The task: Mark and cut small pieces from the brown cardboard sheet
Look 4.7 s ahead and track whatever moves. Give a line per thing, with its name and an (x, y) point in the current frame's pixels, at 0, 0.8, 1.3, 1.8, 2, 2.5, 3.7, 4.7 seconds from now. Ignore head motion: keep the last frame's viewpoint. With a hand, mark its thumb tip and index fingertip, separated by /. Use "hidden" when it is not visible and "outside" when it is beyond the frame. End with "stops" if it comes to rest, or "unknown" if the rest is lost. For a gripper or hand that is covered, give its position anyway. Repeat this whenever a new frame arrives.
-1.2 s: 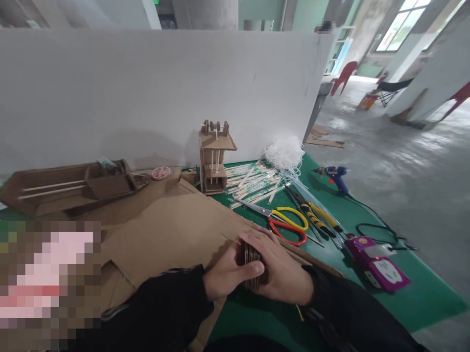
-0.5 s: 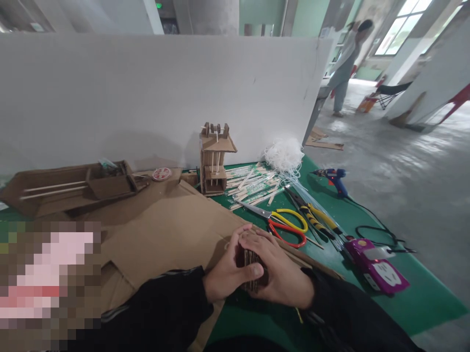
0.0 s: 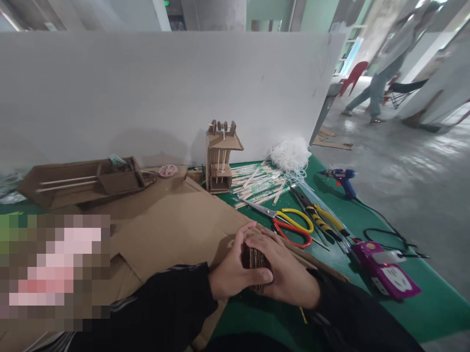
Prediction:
stack of small cardboard pieces: (256, 264) (255, 264) (256, 264) (255, 266) (255, 266) (245, 244) (209, 224) (209, 224)
small cardboard template piece: hidden hidden hidden (263, 274) (263, 274) (274, 245) (261, 264) (260, 264)
left hand: (270, 275)/(255, 223) (268, 272)/(256, 221) (266, 265)/(257, 222) (264, 264)/(259, 225) (263, 262)/(259, 226) (255, 237)/(252, 215) (244, 273)/(257, 258) (248, 273)/(258, 262)
right hand: (255, 283)/(244, 248) (253, 281)/(245, 245) (252, 284)/(246, 242) (250, 286)/(245, 243) (249, 294)/(245, 239) (263, 270)/(270, 218) (275, 289)/(276, 255) (270, 288)/(278, 257)

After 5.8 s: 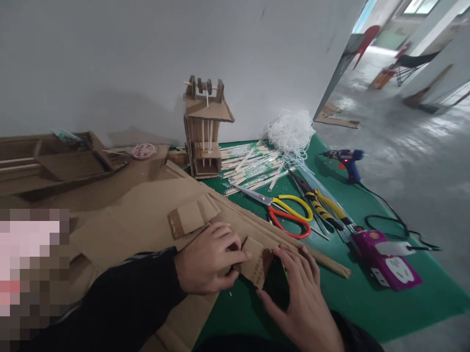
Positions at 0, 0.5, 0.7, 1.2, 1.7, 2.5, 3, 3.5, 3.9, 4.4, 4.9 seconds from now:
large brown cardboard sheet: (159, 235) (159, 235) (159, 235) (159, 235) (159, 235) (159, 235) (152, 248) (159, 241) stops
small cardboard template piece: (253, 260) (253, 257) (253, 255) (252, 252) (254, 254) (258, 260) (249, 248) stops
yellow patterned pencil: (295, 301) (295, 301) (295, 301) (295, 301) (289, 282) (289, 285) (307, 276) (344, 257) (303, 210) (320, 232) (304, 235)
left hand: (236, 268)/(250, 259) (246, 285)/(252, 261) (255, 295)/(260, 268) (260, 294)/(262, 269) (259, 291)/(262, 272) (265, 289)/(266, 279) (258, 283)/(261, 264) (262, 293)/(260, 266) (257, 283)/(260, 271) (258, 285)/(260, 274) (260, 288)/(260, 277)
right hand: (263, 285)/(273, 251) (264, 284)/(272, 251) (265, 283)/(273, 251) (278, 281)/(282, 251) (295, 291)/(300, 303) (293, 301)/(299, 314) unknown

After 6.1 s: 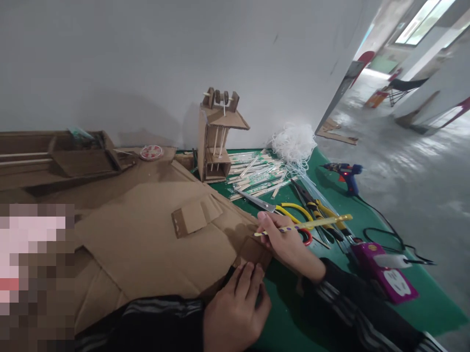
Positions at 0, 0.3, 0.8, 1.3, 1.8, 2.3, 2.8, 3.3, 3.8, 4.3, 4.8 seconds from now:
yellow patterned pencil: (304, 226) (298, 226) (298, 228) (299, 228) (296, 230) (296, 229) (293, 227) (275, 210) (266, 206) (265, 209) (270, 205)
right hand: (259, 214)/(263, 235) (252, 221)/(274, 236) (254, 220)/(274, 237) (254, 220)/(274, 237) (250, 225)/(269, 238) (254, 226)/(269, 239) (251, 221)/(267, 236) (247, 219)/(261, 229) (242, 220)/(255, 229) (241, 222)/(253, 233) (250, 221)/(262, 227)

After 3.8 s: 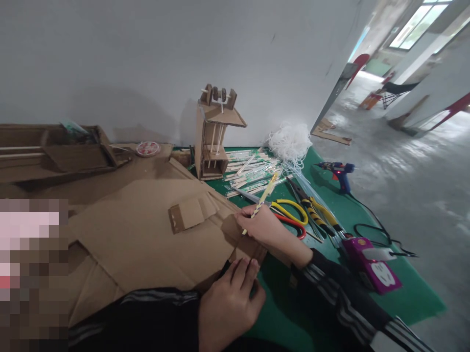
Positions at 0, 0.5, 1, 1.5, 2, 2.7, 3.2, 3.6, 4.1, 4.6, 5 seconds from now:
stack of small cardboard pieces: (193, 212) (193, 212) (193, 212) (193, 212) (193, 212) (193, 212) (193, 212) (193, 212) (193, 212) (193, 212) (185, 201)
small cardboard template piece: (249, 248) (249, 249) (248, 249) (249, 249) (249, 250) (249, 250) (249, 250) (249, 250) (249, 250) (224, 222) hidden
yellow patterned pencil: (261, 202) (261, 205) (265, 202) (267, 203) (265, 205) (267, 203) (267, 203) (268, 203) (266, 205) (334, 231) (326, 312)
left hand: (259, 291)/(257, 287) (258, 289)/(256, 287) (256, 289)/(256, 285) (259, 291)/(257, 286) (258, 292)/(257, 286) (258, 292)/(257, 285) (258, 290)/(257, 285) (259, 291)/(256, 285) (259, 292)/(256, 286) (220, 246)/(231, 244) (220, 224)/(221, 222)
right hand: (239, 216)/(251, 225) (237, 218)/(249, 229) (246, 217)/(257, 222) (243, 214)/(255, 223) (239, 217)/(252, 226) (247, 217)/(257, 222) (245, 215)/(257, 223) (244, 214)/(256, 224) (238, 217)/(252, 227) (270, 217)/(268, 232) (313, 273)/(297, 258)

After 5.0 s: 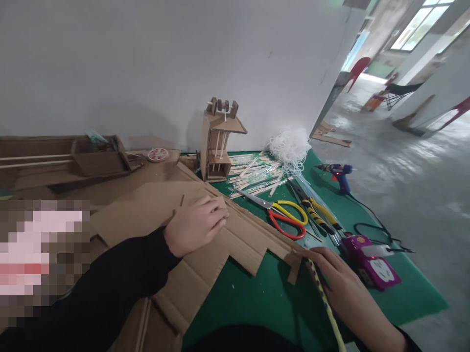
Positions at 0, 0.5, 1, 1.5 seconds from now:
large brown cardboard sheet: (176, 260) (176, 260) (176, 260) (200, 236)
stack of small cardboard pieces: (192, 201) (182, 203) (208, 201) (235, 198)
yellow patterned pencil: (325, 303) (328, 286) (335, 283) (353, 277)
left hand: (224, 221)/(225, 220) (219, 223)/(221, 219) (248, 209)/(240, 208) (252, 204)/(227, 204)
right hand: (312, 268)/(297, 254) (329, 248)/(318, 236) (320, 238)/(315, 227) (338, 231)/(332, 222)

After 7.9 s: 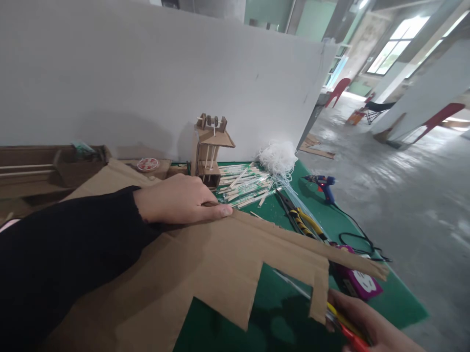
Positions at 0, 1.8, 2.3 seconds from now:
large brown cardboard sheet: (176, 264) (200, 254) (201, 264)
left hand: (232, 211)/(198, 223) (228, 169)/(212, 180) (236, 177)/(217, 189)

